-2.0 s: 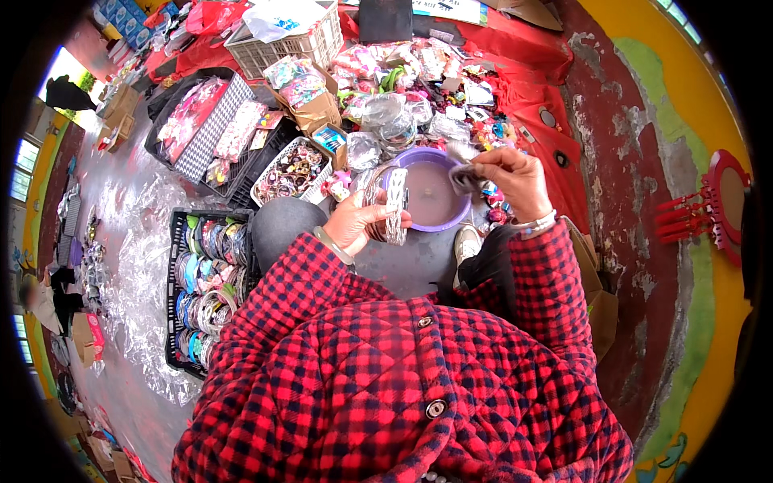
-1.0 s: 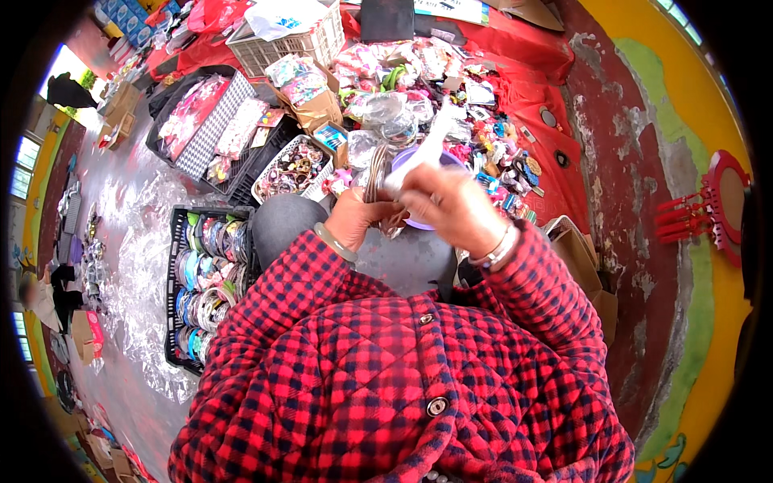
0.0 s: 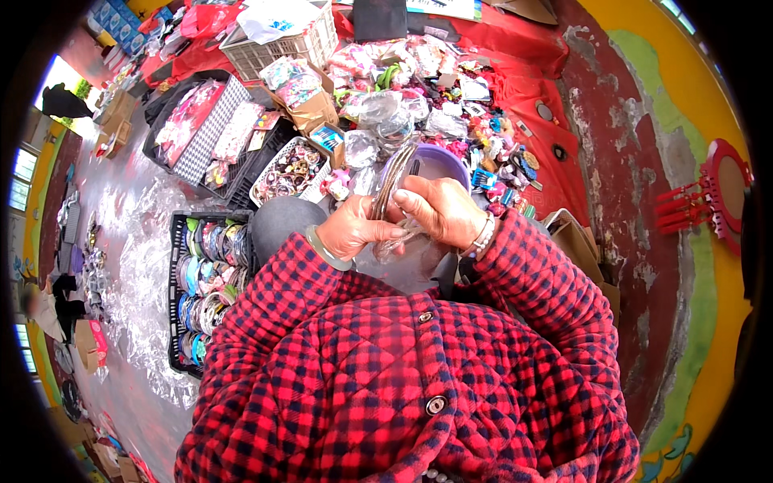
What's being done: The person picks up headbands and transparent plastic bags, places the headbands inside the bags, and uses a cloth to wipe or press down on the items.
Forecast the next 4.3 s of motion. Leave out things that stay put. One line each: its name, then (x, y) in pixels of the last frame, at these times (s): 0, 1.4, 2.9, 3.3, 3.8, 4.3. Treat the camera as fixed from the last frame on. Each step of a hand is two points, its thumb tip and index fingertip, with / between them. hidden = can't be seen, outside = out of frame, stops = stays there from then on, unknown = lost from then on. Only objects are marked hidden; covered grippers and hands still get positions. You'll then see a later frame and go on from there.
grey-brown cloth: (411, 223) (402, 179) (470, 259) (484, 232) (434, 184) (414, 197)
white braided headband: hidden (392, 225) (415, 236) (409, 211) (395, 157) (419, 151)
bunch of thin brown headbands: (391, 185) (357, 177) (363, 177) (325, 171) (335, 170) (373, 185)
left hand: (398, 231)/(404, 224) (374, 195)/(380, 177) (369, 250)/(377, 246) (344, 235)/(352, 230) (381, 200)/(385, 191) (409, 221)/(414, 208)
right hand: (401, 200)/(406, 204) (417, 217)/(416, 207) (456, 228)/(466, 234) (487, 181)/(491, 192) (457, 163)/(432, 155) (429, 170)/(416, 169)

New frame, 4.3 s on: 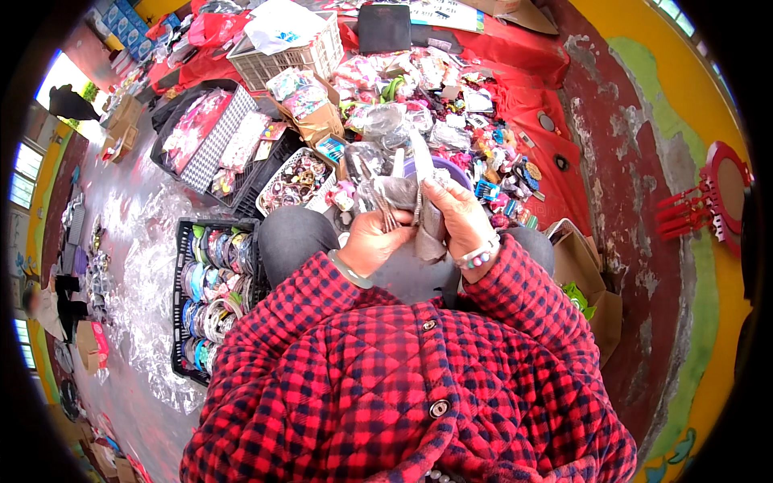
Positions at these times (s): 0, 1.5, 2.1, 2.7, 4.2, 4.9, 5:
grey-brown cloth: (417, 208) (431, 247) (422, 247) (419, 241) (419, 242) (417, 248) (426, 246)
white braided headband: (422, 163) (394, 195) (393, 199) (390, 184) (396, 179) (394, 189) (402, 183)
bunch of thin brown headbands: (377, 196) (385, 222) (378, 215) (363, 210) (371, 203) (363, 207) (372, 205)
left hand: (412, 231)/(417, 218) (401, 196)/(403, 196) (379, 179)/(384, 185) (362, 165)/(369, 171) (395, 188)/(398, 185) (372, 174)/(380, 171) (385, 182)/(393, 179)
right hand: (431, 181)/(418, 181) (414, 213)/(407, 215) (407, 218)/(401, 223) (420, 216)/(414, 221) (409, 210)/(408, 211) (413, 222)/(407, 220) (413, 217)/(409, 214)

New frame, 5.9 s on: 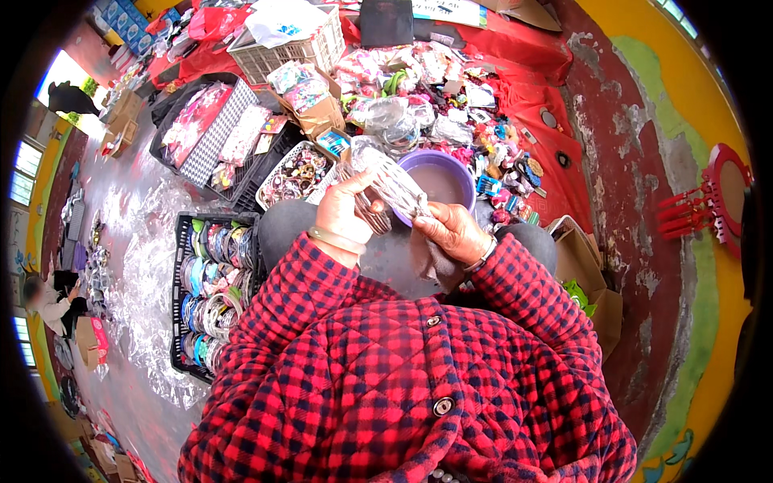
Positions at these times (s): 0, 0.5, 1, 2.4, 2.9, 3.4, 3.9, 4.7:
grey-brown cloth: (435, 256) (438, 252) (465, 187) (466, 190) (454, 142) (387, 195) (399, 199) (429, 192)
white braided headband: (394, 185) (390, 181) (348, 156) (411, 213) (435, 233) hidden hidden hidden
bunch of thin brown headbands: (366, 203) (365, 203) (325, 182) (381, 201) (399, 222) (379, 201) (360, 181) (385, 189)
left hand: (368, 168)/(373, 165) (356, 159)/(362, 158) (345, 163)/(356, 159) (409, 222)/(413, 222) (417, 238)/(424, 240) (410, 196)/(414, 185) (425, 205)/(426, 194) (414, 237)/(418, 231)
right hand: (418, 222)/(410, 220) (428, 218)/(421, 226) (489, 173)/(471, 174) (505, 148)/(495, 144) (463, 103)/(449, 95) (448, 253)/(435, 248) (428, 192)/(416, 190) (461, 175)/(441, 167)

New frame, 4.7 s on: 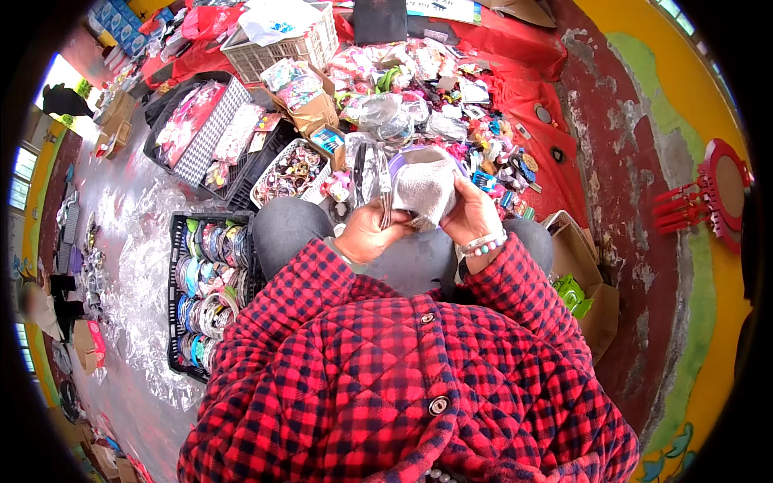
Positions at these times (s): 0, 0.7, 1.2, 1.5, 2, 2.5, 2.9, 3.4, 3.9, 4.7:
grey-brown cloth: (424, 187) (426, 190) (438, 194) (450, 198) (499, 166) (414, 198) (429, 201) (444, 196) (491, 171) (417, 216)
white braided headband: hidden hidden (426, 234) (435, 251) (391, 177) (421, 159) (443, 154) (427, 239) (360, 160) (408, 166)
bunch of thin brown headbands: (380, 185) (380, 189) (389, 196) (396, 211) (339, 184) (367, 188) (379, 187) (381, 199) (351, 206) (348, 182)
left hand: (410, 232)/(414, 226) (406, 239)/(406, 236) (410, 247)/(412, 241) (401, 259)/(406, 256) (377, 211)/(382, 211) (402, 219)/(407, 213) (402, 235)/(407, 229) (393, 250)/(396, 250) (351, 182)/(356, 179) (380, 184)/(391, 192)
right hand: (457, 170)/(436, 162) (460, 172)/(440, 159) (466, 168)/(446, 163) (468, 166)/(449, 166) (529, 158)/(502, 140) (429, 196)/(414, 183) (453, 177)/(431, 172) (482, 159)/(456, 155) (510, 162)/(487, 146) (422, 195)/(415, 186)

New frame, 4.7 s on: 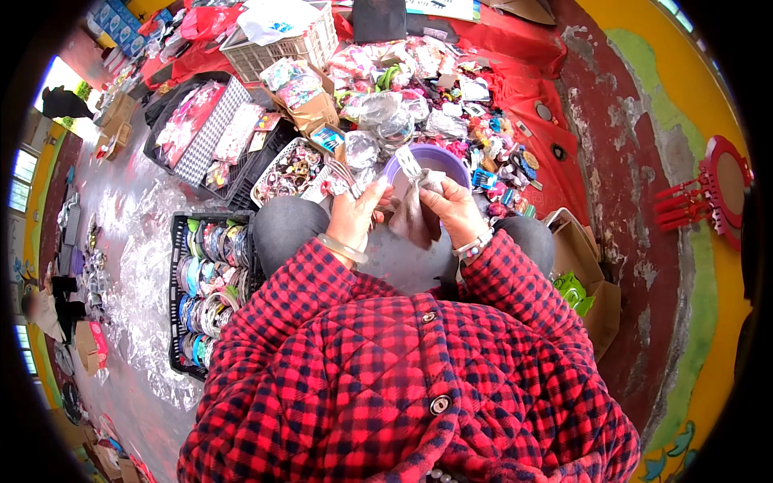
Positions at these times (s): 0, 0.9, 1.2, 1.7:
grey-brown cloth: (417, 214) (406, 220) (407, 226) (403, 241)
white braided headband: (407, 164) (376, 180) (384, 169) (366, 181)
bunch of thin brown headbands: (347, 181) (350, 193) (368, 199) (344, 192)
left hand: (379, 183)/(390, 190) (363, 165)/(372, 163) (384, 183)/(387, 179) (354, 173)/(357, 172)
right hand: (421, 193)/(415, 184) (407, 229)/(409, 221) (406, 226)/(410, 215) (410, 239)/(411, 231)

